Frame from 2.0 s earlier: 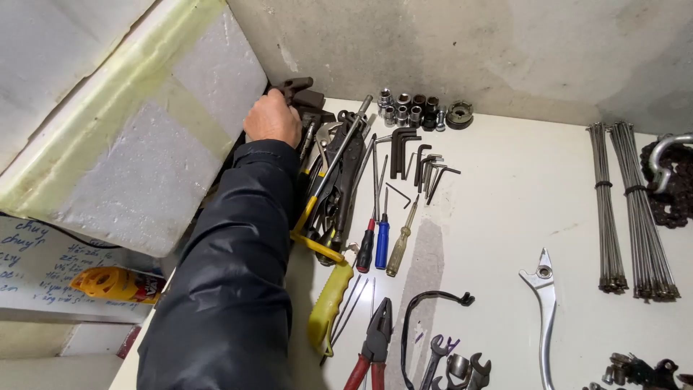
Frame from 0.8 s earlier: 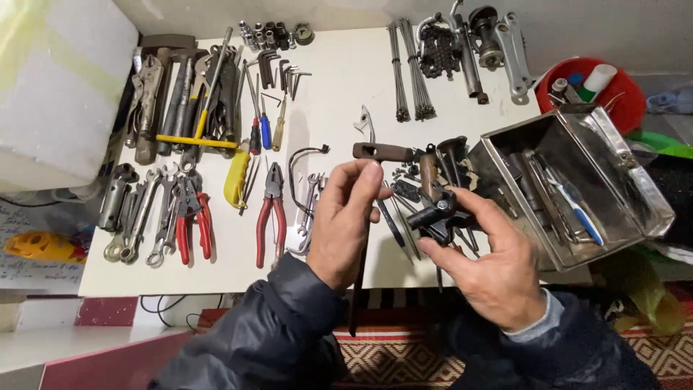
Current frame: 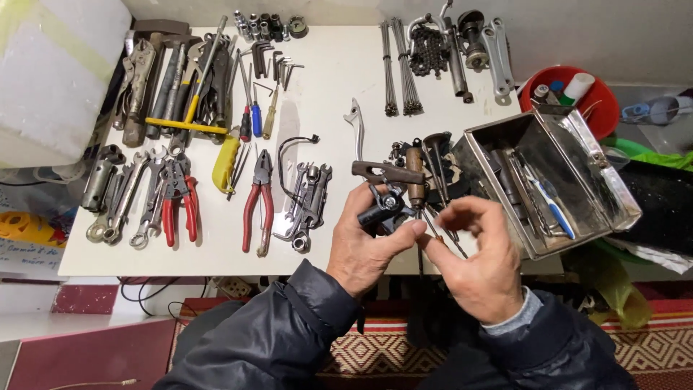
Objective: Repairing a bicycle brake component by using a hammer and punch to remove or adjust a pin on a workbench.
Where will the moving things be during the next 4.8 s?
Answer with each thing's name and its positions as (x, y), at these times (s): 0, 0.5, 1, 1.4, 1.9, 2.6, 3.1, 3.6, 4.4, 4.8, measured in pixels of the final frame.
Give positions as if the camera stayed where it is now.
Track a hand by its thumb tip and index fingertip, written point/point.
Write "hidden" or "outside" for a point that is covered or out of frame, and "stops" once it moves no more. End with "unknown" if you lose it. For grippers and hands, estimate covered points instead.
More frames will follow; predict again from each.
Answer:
small rusty hammer with thin handle: (384, 186) (385, 182) (453, 198) (427, 230) (412, 226) (416, 209) (417, 218) (416, 212) (418, 200) (404, 190)
black brake component: (386, 211) (384, 208) (354, 199) (355, 200) (354, 202) (355, 206) (352, 210) (351, 218) stops
left hand: (420, 224)/(393, 189) (415, 227)/(395, 186) (383, 217)/(362, 178) (383, 215)/(361, 176) (383, 215)/(360, 174) (390, 214)/(370, 178) (383, 221)/(370, 187) (384, 231)/(381, 198) (382, 226)/(386, 198) (371, 220)/(372, 191)
right hand: (427, 242)/(443, 207) (399, 259)/(390, 255) (450, 255)/(451, 221) (447, 269)/(424, 246) (434, 262)/(410, 249) (431, 229)/(425, 216) (430, 242)/(427, 218) (436, 234)/(425, 210) (447, 218)/(429, 197) (422, 200)/(407, 182)

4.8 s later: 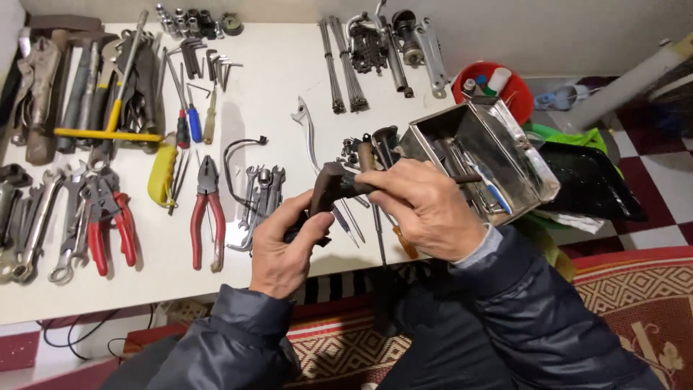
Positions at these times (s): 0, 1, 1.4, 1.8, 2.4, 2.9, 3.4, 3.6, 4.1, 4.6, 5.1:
small rusty hammer with thin handle: (357, 187) (274, 170) (160, 166) (125, 173) (153, 165) (163, 182) (156, 184) (156, 186) (145, 183) (135, 186) (130, 185)
black brake component: (303, 225) (214, 221) (82, 237) (59, 248) (81, 239) (98, 238) (95, 242) (93, 244) (84, 244) (74, 249) (49, 264)
left hand: (327, 221)/(324, 192) (247, 210)/(244, 174) (119, 220)/(108, 184) (98, 229)/(84, 193) (145, 237)/(96, 184) (160, 234)/(120, 188) (151, 228)/(122, 191) (147, 227)/(124, 193) (140, 229)/(117, 193) (118, 227)/(104, 192) (87, 235)/(76, 205)
right hand: (376, 196)/(359, 180) (312, 180)/(283, 162) (186, 215)/(164, 189) (130, 189)/(92, 174) (163, 175)/(111, 148) (181, 191)/(131, 169) (173, 194)/(128, 173) (175, 196)/(130, 178) (172, 195)/(130, 185) (160, 201)/(132, 190) (168, 213)/(112, 164)

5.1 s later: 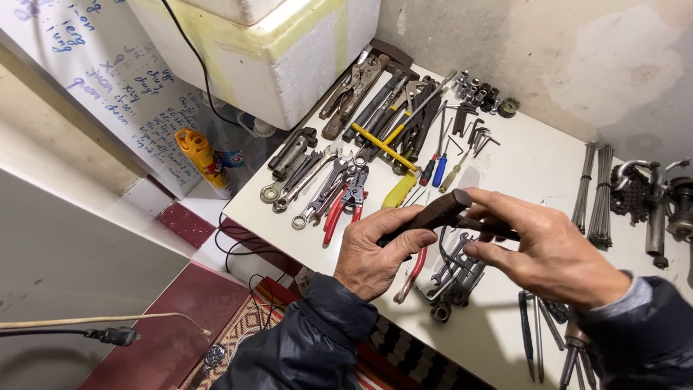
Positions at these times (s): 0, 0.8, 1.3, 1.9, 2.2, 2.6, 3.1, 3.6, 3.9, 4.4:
small rusty hammer with thin handle: (471, 223) (427, 209) (390, 197) (383, 192) (381, 192) (384, 197) (390, 197) (390, 199) (394, 197) (412, 202)
black brake component: (388, 238) (343, 228) (318, 223) (315, 220) (313, 221) (315, 224) (315, 226) (316, 227) (318, 226) (331, 226)
large hammer with grey metal handle: (372, 105) (372, 105) (372, 105) (372, 105) (378, 107) (380, 99) (378, 86) (391, 82) (401, 81) (454, 55)
left hand: (430, 240)/(428, 213) (382, 222)/(379, 201) (356, 217)/(352, 195) (351, 215)/(349, 194) (349, 216)/(347, 194) (351, 219)/(351, 197) (354, 221)/(353, 200) (355, 221)/(354, 200) (357, 221)/(355, 198) (370, 221)/(368, 197)
right hand: (472, 256)/(457, 196) (425, 148)/(421, 134) (374, 153)/(373, 128) (361, 147)/(358, 131) (360, 142)/(362, 136) (356, 136)/(357, 132) (371, 110)/(358, 95) (388, 80)/(391, 75) (399, 83)/(400, 79) (452, 114)/(448, 95)

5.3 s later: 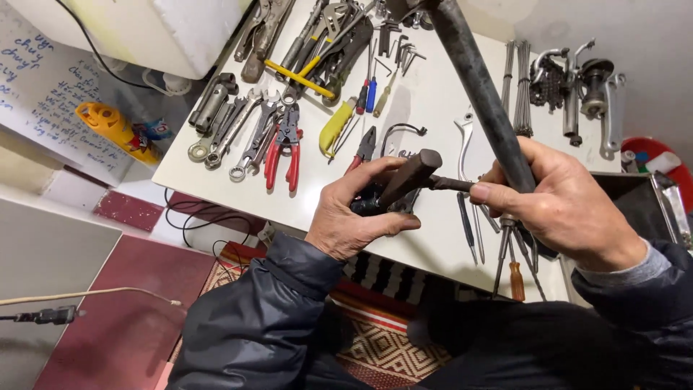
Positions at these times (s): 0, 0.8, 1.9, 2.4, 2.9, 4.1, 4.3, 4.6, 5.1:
small rusty hammer with thin handle: (446, 183) (468, 190) (470, 189) (467, 168) (488, 179) (505, 166) (502, 166) (504, 165) (497, 161)
black brake component: (370, 203) (387, 202) (388, 199) (368, 185) (398, 192) (424, 228) (422, 228) (426, 224) (427, 224)
large hammer with grey metal handle: (479, 87) (503, 90) (491, 93) (671, 129) (525, 173) (541, 153) (541, 153) (540, 151) (535, 147)
left hand: (412, 226)/(405, 165) (424, 216)/(426, 184) (421, 206)/(425, 172) (409, 189)/(413, 158) (437, 201)/(437, 170) (458, 219)/(461, 182) (453, 220)/(454, 196) (461, 233)/(464, 182) (460, 239)/(466, 173)
right hand: (476, 194)/(491, 194) (499, 206)/(512, 206) (499, 208)/(514, 205) (626, 232)/(631, 175) (496, 203)/(497, 194) (492, 177)/(518, 181) (491, 178)/(517, 180) (491, 177)/(516, 178) (495, 175)/(512, 174)

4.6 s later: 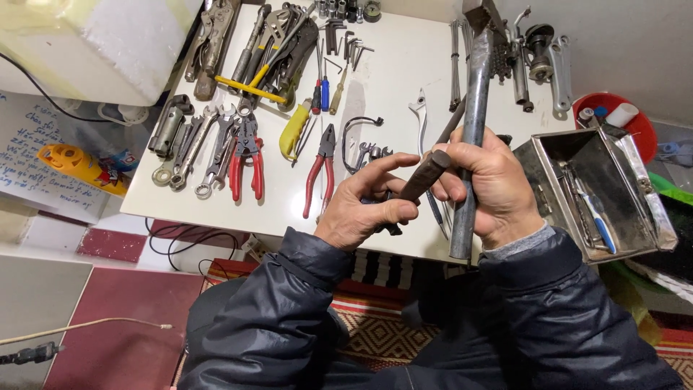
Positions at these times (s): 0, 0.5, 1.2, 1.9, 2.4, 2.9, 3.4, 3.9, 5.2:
small rusty hammer with thin handle: (445, 139) (438, 136) (437, 144) (441, 151) (449, 152) (451, 157) (424, 184) (417, 186) (414, 183)
black brake component: (383, 208) (385, 208) (370, 196) (368, 199) (382, 201) (371, 197) (367, 196) (371, 201) (380, 209)
large hammer with grey metal handle: (474, 119) (470, 116) (474, 123) (480, 135) (486, 137) (476, 148) (430, 169) (424, 169) (529, 160)
left hand: (417, 211)/(413, 161) (417, 217)/(414, 153) (411, 203)/(409, 163) (407, 200)/(399, 173) (413, 211)/(405, 170) (400, 205)/(382, 164) (394, 200)/(376, 161) (399, 198)/(384, 167) (411, 189)/(399, 170)
right hand: (435, 151)/(457, 148) (438, 150)/(454, 146) (445, 145)/(460, 148) (434, 150)/(457, 157) (435, 157)/(457, 163) (436, 163)/(454, 162) (411, 197)/(417, 190) (414, 198)/(416, 190) (501, 182)/(516, 180)

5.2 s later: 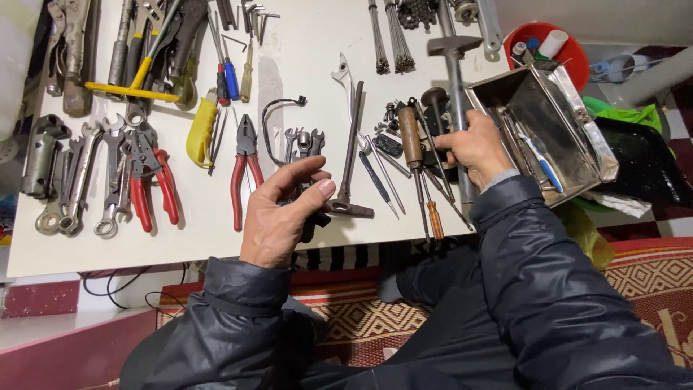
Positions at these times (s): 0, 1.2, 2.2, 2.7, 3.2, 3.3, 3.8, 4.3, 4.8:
black brake component: (303, 212) (310, 215) (313, 219) (319, 220) (315, 213) (315, 211) (314, 210) (285, 223) (230, 210)
large hammer with grey metal handle: (459, 114) (454, 117) (358, 167) (353, 168) (360, 178) stops
left hand: (330, 184)/(317, 162) (335, 184)/(323, 162) (333, 186)/(321, 168) (332, 191)/(327, 171) (329, 185)/(323, 167) (326, 183)/(321, 165) (329, 181)/(324, 162) (284, 207)/(288, 188) (229, 202)/(238, 183)
right hand: (438, 142)/(452, 136) (443, 148)/(457, 144) (352, 191)/(365, 191) (356, 198)/(361, 173) (380, 192)/(383, 189) (408, 180)/(406, 177) (452, 160)/(448, 144) (556, 152)/(549, 141) (517, 194)/(506, 193)

